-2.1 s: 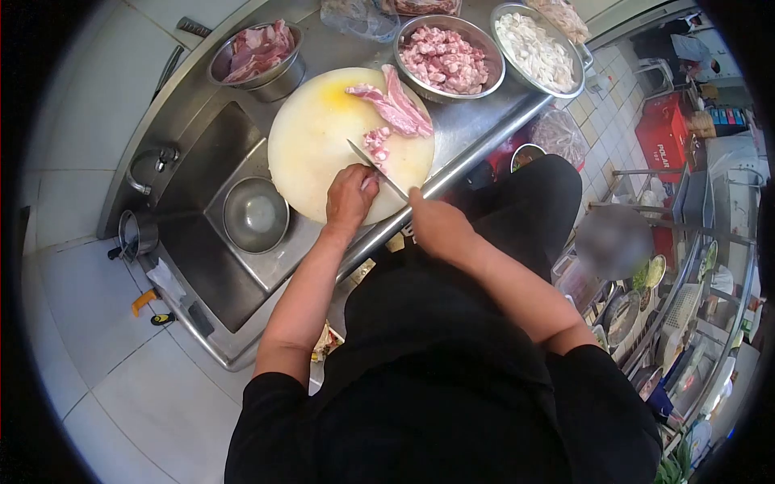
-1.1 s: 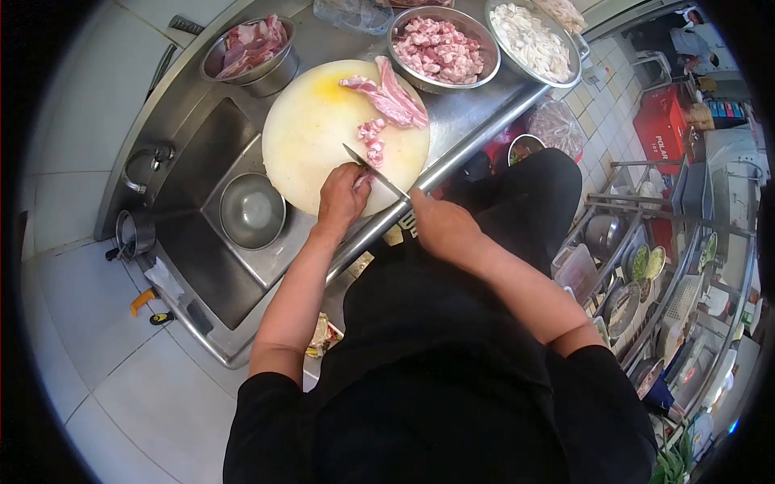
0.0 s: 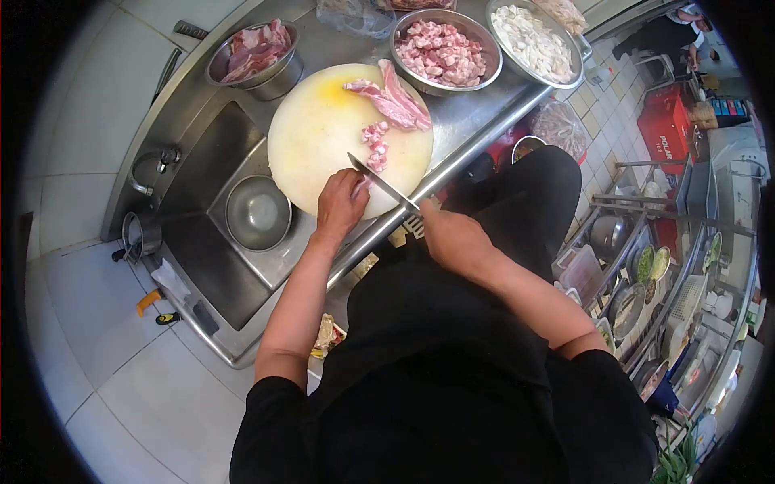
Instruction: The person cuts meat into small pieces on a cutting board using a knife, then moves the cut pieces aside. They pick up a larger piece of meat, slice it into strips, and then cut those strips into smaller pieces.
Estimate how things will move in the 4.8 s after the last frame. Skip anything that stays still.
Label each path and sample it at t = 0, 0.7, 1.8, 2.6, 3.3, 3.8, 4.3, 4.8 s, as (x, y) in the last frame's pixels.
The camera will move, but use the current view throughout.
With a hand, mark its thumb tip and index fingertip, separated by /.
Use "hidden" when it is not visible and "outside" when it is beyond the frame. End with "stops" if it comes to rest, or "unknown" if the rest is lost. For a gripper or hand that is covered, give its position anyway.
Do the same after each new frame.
steel cleaver with wooden handle: (387, 188) (383, 183) (382, 193) (360, 172) (378, 173) (362, 188) (344, 171) (369, 166)
short strip of raw pork: (361, 185) (362, 185) (357, 191) (363, 195) (347, 190) (349, 193) (350, 196) (355, 205)
left hand: (365, 189)/(362, 178) (368, 188)/(364, 179) (364, 192)/(360, 182) (369, 196)/(365, 187) (351, 205)/(343, 184) (356, 194)/(352, 185) (358, 195)/(355, 187) (362, 202)/(358, 193)
right hand: (438, 230)/(435, 216) (427, 226)/(424, 214) (431, 232)/(427, 219) (406, 211)/(403, 196) (421, 208)/(424, 200) (410, 222)/(407, 213) (388, 206)/(384, 197) (411, 198)/(408, 188)

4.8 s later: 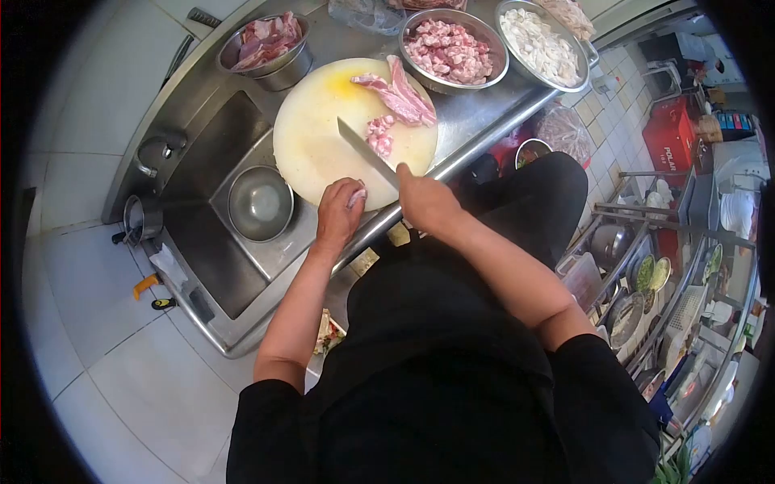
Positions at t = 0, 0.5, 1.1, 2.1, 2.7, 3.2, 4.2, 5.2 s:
steel cleaver with wooden handle: (373, 157) (375, 181) (345, 159) (373, 165) (380, 181) (354, 165) (371, 185) (361, 181)
right hand: (413, 192)/(411, 182) (421, 219)/(420, 207) (389, 193)/(386, 185) (422, 209)/(424, 201) (422, 213)/(425, 204) (390, 194)/(393, 187) (417, 223)/(418, 213) (405, 214)/(401, 203)

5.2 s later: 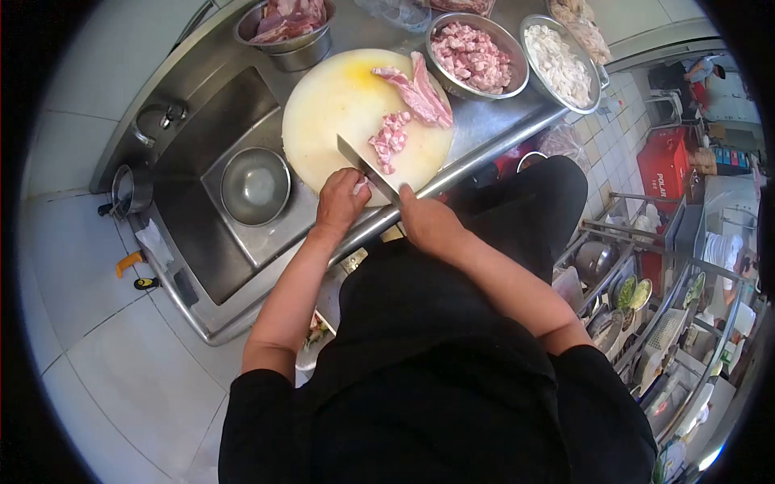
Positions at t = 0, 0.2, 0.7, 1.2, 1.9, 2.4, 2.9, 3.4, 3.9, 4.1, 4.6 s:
steel cleaver with wooden handle: (372, 174) (393, 190) (371, 177) (382, 191) (399, 182) (381, 180) (385, 182) (369, 182) (408, 185) (418, 162) (387, 189)
short strip of raw pork: (361, 184) (350, 175) (350, 181) (351, 183) (356, 178) (349, 178) (350, 179) (353, 180) (352, 160) (340, 151) (319, 168)
left hand: (366, 187)/(363, 178) (355, 173)/(348, 168) (354, 183)/(350, 177) (356, 184)/(354, 177) (353, 179)/(351, 174) (342, 183)/(341, 176) (349, 189)/(349, 180) (355, 185)/(353, 177) (338, 161)/(335, 160) (336, 152)/(335, 144) (319, 172)/(317, 169)
right hand: (413, 213)/(410, 201) (431, 224)/(433, 214) (412, 212)/(412, 202) (425, 225)/(422, 215) (433, 220)/(438, 212) (422, 223)/(428, 215) (422, 220)/(428, 213) (406, 215)/(409, 207) (438, 222)/(444, 214) (447, 205)/(454, 199) (425, 220)/(428, 208)

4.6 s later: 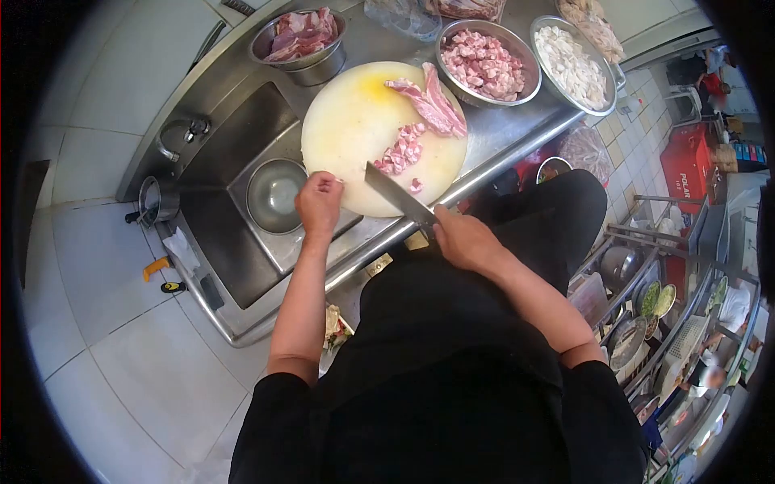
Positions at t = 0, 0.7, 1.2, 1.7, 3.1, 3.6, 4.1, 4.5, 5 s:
steel cleaver with wooden handle: (403, 200) (496, 78) (595, 84) (604, 93) (573, 70) (451, 122) (437, 156) (431, 165) (411, 145)
handful of diced pork: (402, 150) (422, 137) (386, 156) (502, 40) hidden hidden hidden hidden hidden
long strip of raw pork belly: (423, 105) (423, 105) (423, 105) (423, 105) (421, 138) (384, 171) stops
left hand: (338, 184)/(336, 181) (431, 145)/(426, 121) (376, 161)/(375, 155) (489, 49)/(477, 45) (394, 155)/(407, 141) (418, 162)/(417, 147) (416, 177)/(415, 167) (412, 167)/(408, 157) (415, 166)/(410, 158)
right hand: (440, 230)/(443, 218) (513, 117)/(513, 116) (587, 106)/(584, 106) (598, 107)/(597, 111) (570, 87)/(570, 88) (473, 162)/(478, 152) (458, 202)/(463, 196) (461, 214)/(465, 207) (446, 189)/(444, 182)

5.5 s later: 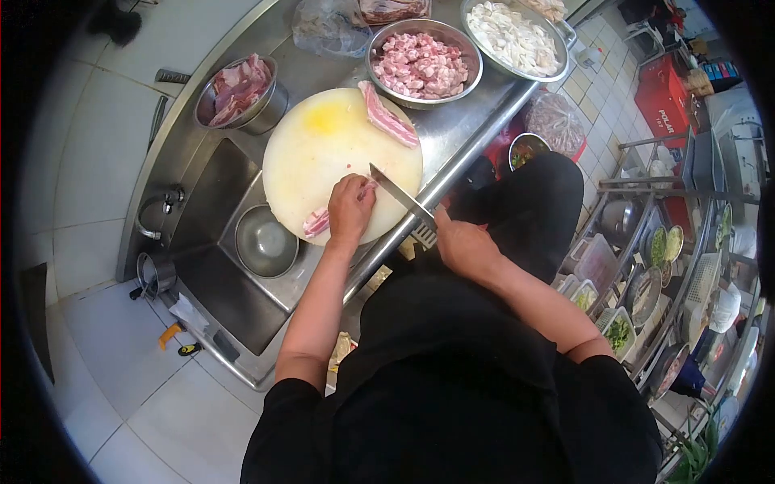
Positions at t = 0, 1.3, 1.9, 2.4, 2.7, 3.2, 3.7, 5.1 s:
steel cleaver with wooden handle: (404, 198) (408, 195) (348, 175) (387, 205) (372, 193) (380, 188) (347, 178) (355, 190)
left hand: (369, 188)/(362, 181) (369, 204)/(361, 191) (365, 201)/(361, 192) (369, 202)/(365, 196) (361, 196)/(355, 192) (359, 205)/(352, 188) (360, 197)/(355, 189) (356, 198)/(350, 192)
right hand: (448, 236)/(446, 226) (446, 235)/(447, 222) (392, 209)/(390, 198) (429, 242)/(427, 229) (412, 224)/(412, 212) (425, 227)/(424, 217) (393, 214)/(390, 203) (397, 225)/(396, 215)

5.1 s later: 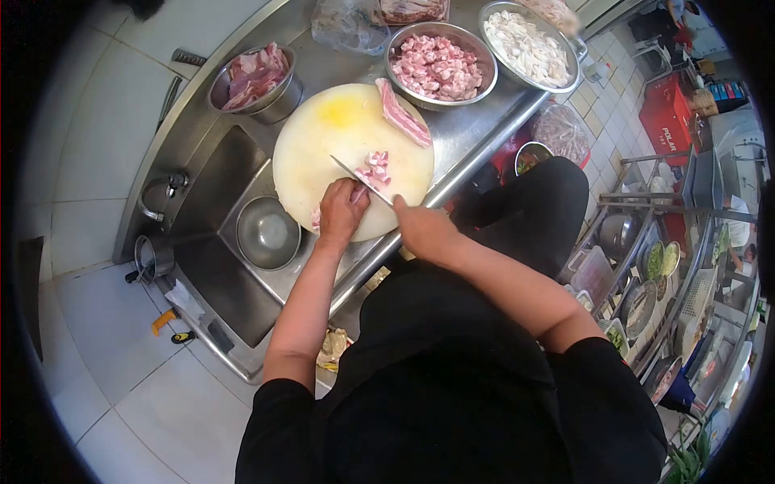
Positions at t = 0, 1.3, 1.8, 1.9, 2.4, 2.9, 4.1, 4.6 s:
steel cleaver with wooden handle: (367, 184) (395, 178) (349, 176) (345, 174) (388, 188) (357, 186) stops
small pile of pork cubes: (375, 168) (383, 151) (377, 155) stops
right hand: (406, 221)/(406, 212) (435, 216)/(436, 207) (392, 211)/(390, 203) (391, 209)/(388, 202) (429, 225)/(430, 212) (399, 222)/(397, 208) (396, 213)/(393, 202) (393, 213)/(394, 205)

